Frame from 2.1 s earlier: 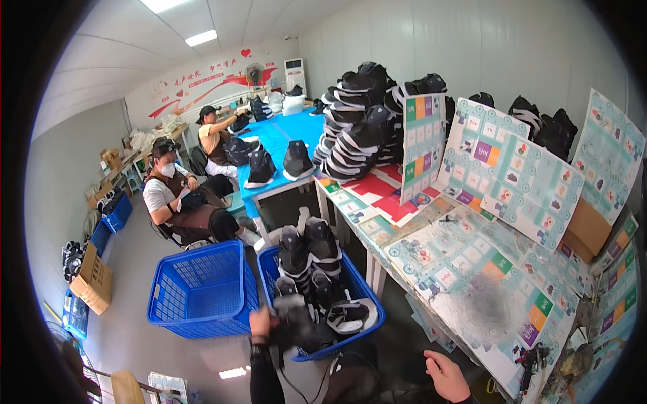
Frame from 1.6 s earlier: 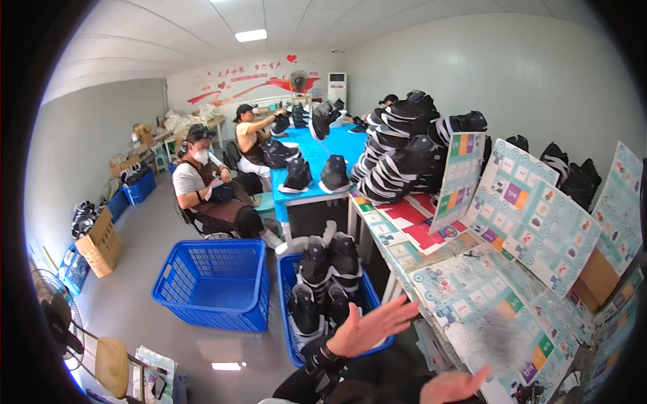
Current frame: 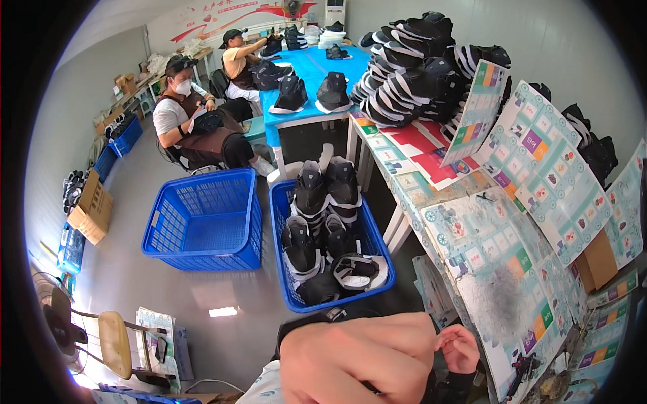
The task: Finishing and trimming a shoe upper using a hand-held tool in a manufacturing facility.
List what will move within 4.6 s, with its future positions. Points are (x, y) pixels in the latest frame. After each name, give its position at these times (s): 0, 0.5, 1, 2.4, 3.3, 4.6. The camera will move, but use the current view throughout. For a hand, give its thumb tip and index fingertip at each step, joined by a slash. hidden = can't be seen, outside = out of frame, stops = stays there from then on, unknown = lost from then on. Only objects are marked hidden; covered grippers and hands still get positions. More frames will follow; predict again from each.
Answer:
left hand: outside/(339, 388) (375, 264)/(414, 246) (327, 289)/(349, 320) (333, 294)/(368, 322) (337, 295)/(370, 321) (354, 309)/(365, 312)
right hand: (458, 339)/(444, 329) (427, 359)/(415, 332) (443, 318)/(390, 338) unknown

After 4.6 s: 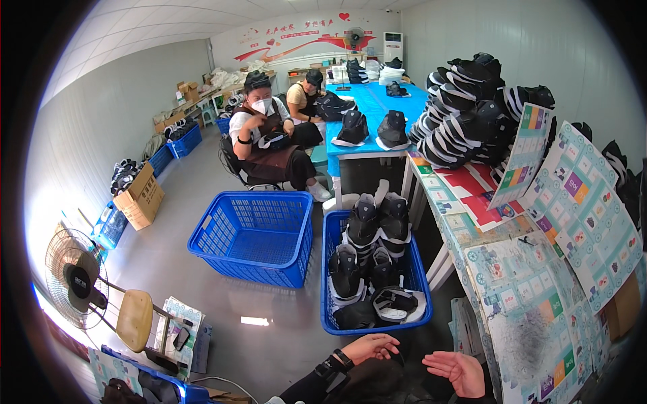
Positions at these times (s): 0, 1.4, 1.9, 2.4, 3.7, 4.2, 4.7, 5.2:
left hand: (388, 337)/(397, 341) (389, 338)/(397, 342) (390, 332)/(397, 337) (391, 337)/(398, 341) (388, 339)/(394, 342) (350, 306)/(375, 309) (405, 335)/(426, 354) (415, 314)/(433, 331)
right hand: (460, 349)/(435, 353) (455, 350)/(434, 353) (456, 355)/(437, 354) (455, 357)/(437, 356) (453, 358)/(435, 358) (505, 345)/(486, 337) (440, 334)/(406, 366) (445, 321)/(420, 340)

